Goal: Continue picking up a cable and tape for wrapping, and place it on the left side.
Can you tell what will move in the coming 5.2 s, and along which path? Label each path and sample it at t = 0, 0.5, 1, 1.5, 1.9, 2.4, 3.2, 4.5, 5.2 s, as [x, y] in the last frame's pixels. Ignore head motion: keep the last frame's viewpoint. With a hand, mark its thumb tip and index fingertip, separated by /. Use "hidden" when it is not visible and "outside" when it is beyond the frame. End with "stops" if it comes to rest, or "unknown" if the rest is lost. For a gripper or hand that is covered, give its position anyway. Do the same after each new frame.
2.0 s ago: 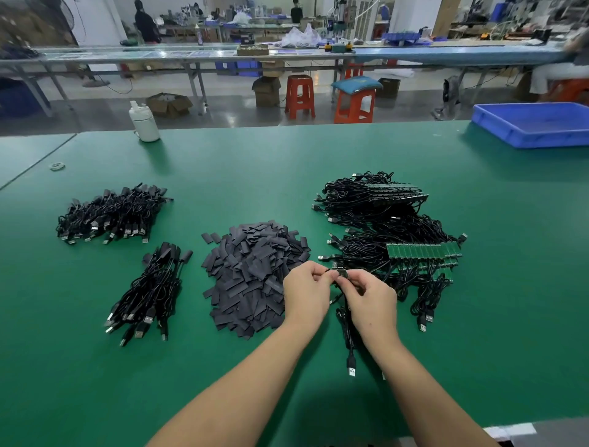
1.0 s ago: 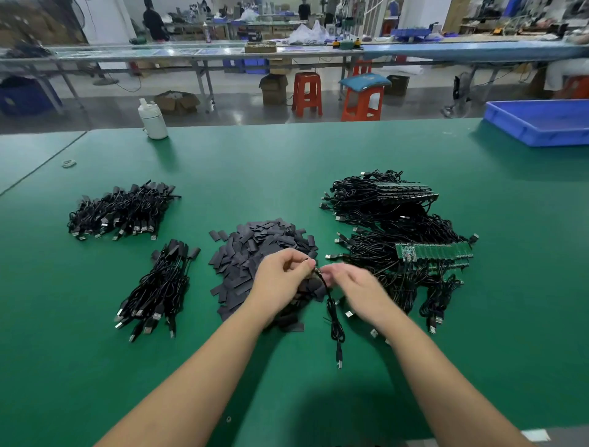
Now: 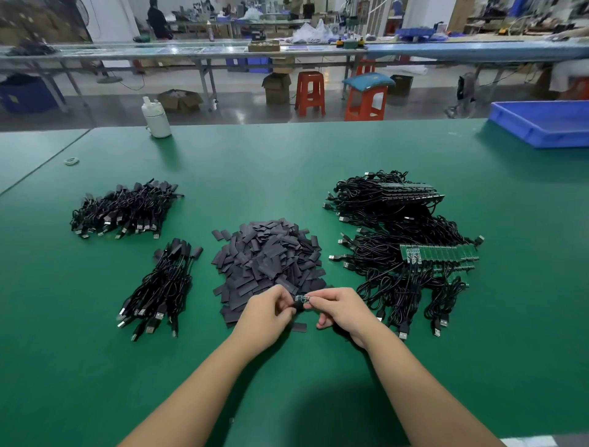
black USB cable with small circuit board: [350, 334] [343, 332] [344, 333] [343, 334] [342, 334] [343, 336] [344, 338] [343, 339] [328, 316]
flat black sleeve: [293, 302] [294, 301] [297, 300] [296, 304] [304, 308] [307, 306] [310, 307] [309, 308] [321, 244]
left hand: [291, 310]/[292, 309] [293, 304]/[294, 292] [294, 303]/[296, 293] [294, 310]/[298, 296] [306, 312]/[309, 298] [305, 310]/[309, 300] [307, 310]/[313, 301] [299, 314]/[298, 311] [327, 307]/[328, 296]
right hand: [309, 300]/[304, 296] [311, 303]/[306, 302] [314, 302]/[309, 301] [313, 305]/[307, 304] [310, 309]/[305, 306] [314, 305]/[306, 305] [313, 309]/[306, 310] [312, 312]/[309, 308] [320, 262]/[318, 256]

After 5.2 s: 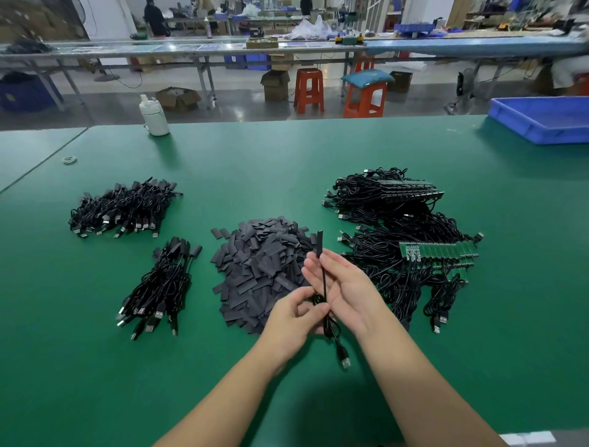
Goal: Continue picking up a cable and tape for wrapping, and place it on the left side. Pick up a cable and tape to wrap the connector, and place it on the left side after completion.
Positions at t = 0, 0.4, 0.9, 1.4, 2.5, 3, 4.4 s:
black USB cable with small circuit board: [328, 313] [209, 264] [179, 274] hidden hidden hidden hidden
black USB cable with small circuit board: hidden hidden hidden [396, 288] [348, 329] [350, 337] [340, 316]
black USB cable with small circuit board: hidden hidden hidden [403, 290] [372, 313] [373, 316] [391, 295]
flat black sleeve: [319, 241] [240, 222] [204, 251] [185, 252] stops
bundle of sleeved black USB cables: [160, 288] [160, 288] [158, 286] [142, 284] stops
left hand: [326, 305]/[328, 294] [233, 259]/[225, 252] [196, 273]/[180, 277] [176, 271]/[164, 278] [341, 273]/[341, 278] [342, 279]/[346, 282] [305, 274]/[306, 274]
right hand: [319, 260]/[317, 253] [337, 265]/[331, 264] [411, 252]/[420, 241] [403, 255]/[417, 243] [341, 264]/[340, 267] [347, 271]/[342, 271] [322, 279]/[313, 279]

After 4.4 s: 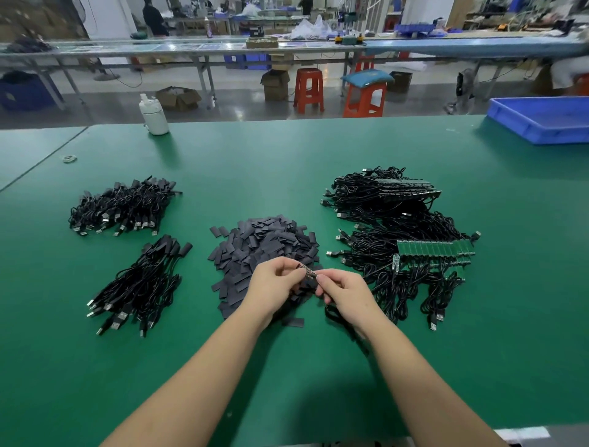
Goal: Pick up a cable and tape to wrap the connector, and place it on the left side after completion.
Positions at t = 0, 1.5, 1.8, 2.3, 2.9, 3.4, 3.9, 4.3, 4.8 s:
black USB cable with small circuit board: [337, 313] [340, 338] stops
flat black sleeve: hidden [285, 299] [288, 300] [289, 301] [291, 304] [292, 309] [301, 310] stops
left hand: [303, 272]/[304, 271] [284, 301]/[289, 291] [286, 302]/[291, 294] [289, 304]/[292, 290] [293, 305]/[294, 291] [294, 311]/[297, 295] [302, 312]/[308, 306] [302, 307]/[306, 297] [300, 309]/[306, 299]
right hand: [319, 277]/[311, 277] [306, 309]/[300, 305] [309, 308]/[302, 303] [308, 311]/[303, 307] [308, 311]/[303, 309] [308, 314]/[303, 312] [306, 313]/[302, 316] [308, 308]/[303, 311] [306, 312]/[301, 311]

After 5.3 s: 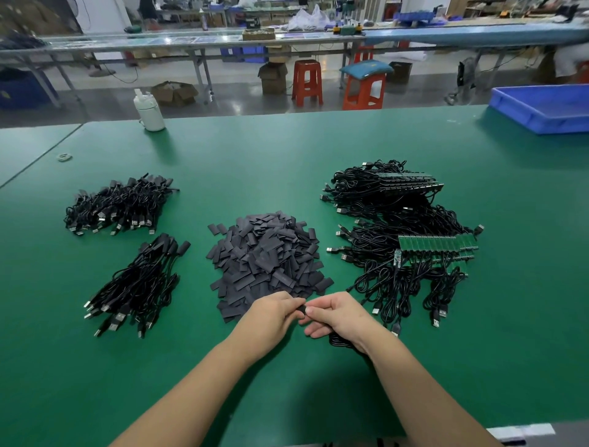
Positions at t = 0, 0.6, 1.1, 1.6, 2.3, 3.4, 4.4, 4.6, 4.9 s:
black USB cable with small circuit board: [341, 339] [332, 329] [331, 331] [331, 331] [322, 337] [153, 283] hidden hidden hidden
black USB cable with small circuit board: [390, 290] [390, 290] [390, 290] [390, 290] [390, 290] [382, 293] [333, 336] [330, 339] [330, 341]
flat black sleeve: [301, 309] [298, 299] [299, 302] [299, 300] [302, 276] [182, 248] hidden hidden hidden
left hand: [300, 308]/[307, 297] [296, 301]/[300, 289] [297, 303]/[300, 296] [299, 305]/[299, 285] [292, 279]/[290, 246] [169, 285]/[158, 261] [248, 280]/[241, 271] [244, 275]/[243, 276] [237, 269]/[240, 270]
right hand: [305, 311]/[299, 311] [307, 306]/[305, 302] [304, 309]/[303, 305] [303, 302]/[302, 305] [303, 295]/[302, 289] [380, 266]/[394, 251] [309, 292]/[300, 284] [300, 299]/[292, 291] [305, 302]/[300, 300]

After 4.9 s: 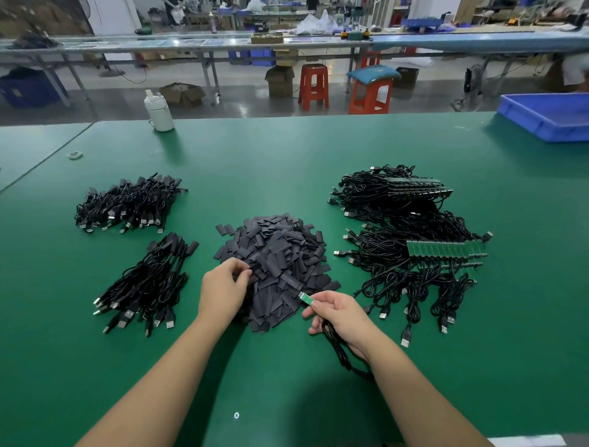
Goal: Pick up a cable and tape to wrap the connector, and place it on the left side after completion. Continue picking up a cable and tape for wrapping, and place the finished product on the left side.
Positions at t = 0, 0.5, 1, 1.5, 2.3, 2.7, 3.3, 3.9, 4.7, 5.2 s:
flat black sleeve: [247, 271] [291, 306] [291, 305] [292, 304] [292, 310] [296, 311] [298, 309] [294, 311] [296, 308] [295, 304]
left hand: [246, 270]/[248, 271] [291, 309]/[293, 292] [285, 307]/[288, 298] [288, 308]/[292, 297] [290, 310]/[294, 297] [297, 312]/[298, 299] [300, 309]/[303, 308] [293, 315]/[297, 300] [296, 309]/[301, 299] [293, 306]/[296, 297]
right hand: [312, 305]/[307, 302] [312, 306]/[304, 307] [311, 307]/[305, 309] [312, 306]/[306, 309] [309, 309]/[304, 314] [308, 310]/[304, 314] [305, 306]/[299, 317] [303, 310]/[300, 322] [302, 309]/[297, 309] [301, 305]/[297, 308]

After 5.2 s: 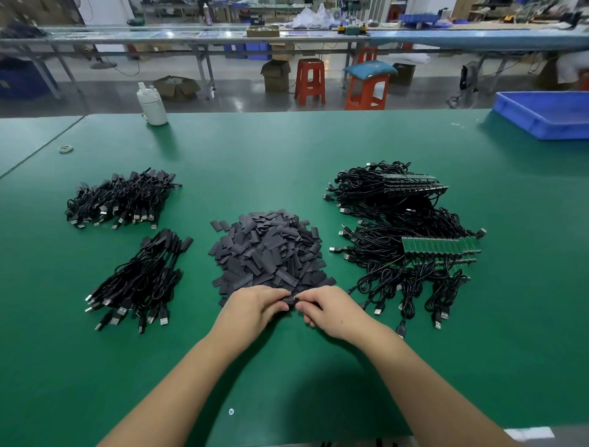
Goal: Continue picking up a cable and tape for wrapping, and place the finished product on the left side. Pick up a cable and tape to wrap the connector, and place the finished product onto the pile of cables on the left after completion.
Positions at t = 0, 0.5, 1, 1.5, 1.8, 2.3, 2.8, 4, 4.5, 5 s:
black USB cable with small circuit board: [339, 332] [339, 331] [338, 332] [299, 288] [281, 286] [188, 277] [161, 277] [172, 280] stops
black USB cable with small circuit board: hidden hidden hidden hidden hidden hidden hidden [352, 303] [359, 305] [337, 246]
flat black sleeve: [290, 300] [291, 299] [290, 298] [304, 231] [290, 230] [207, 252] [185, 246] [190, 247] stops
green circuit board strip with cables: [441, 245] [441, 245] [441, 245] [441, 245] [441, 245] [441, 245] [443, 246] [402, 262] [409, 262] [437, 259]
left hand: [288, 303]/[291, 294] [289, 300]/[290, 292] [289, 298]/[291, 288] [308, 306]/[309, 295] [286, 294]/[289, 282] [186, 283]/[180, 276] [157, 280]/[160, 270] [363, 259]/[360, 264] [362, 250]/[357, 268] [307, 224]/[312, 233]
right hand: [297, 302]/[292, 305] [299, 302]/[305, 311] [297, 302]/[302, 314] [293, 252]/[291, 254] [283, 251]/[275, 257] [374, 248]/[364, 238] [412, 248]/[414, 231] [357, 245]/[358, 250] [368, 238]/[370, 243] [403, 231]/[404, 243]

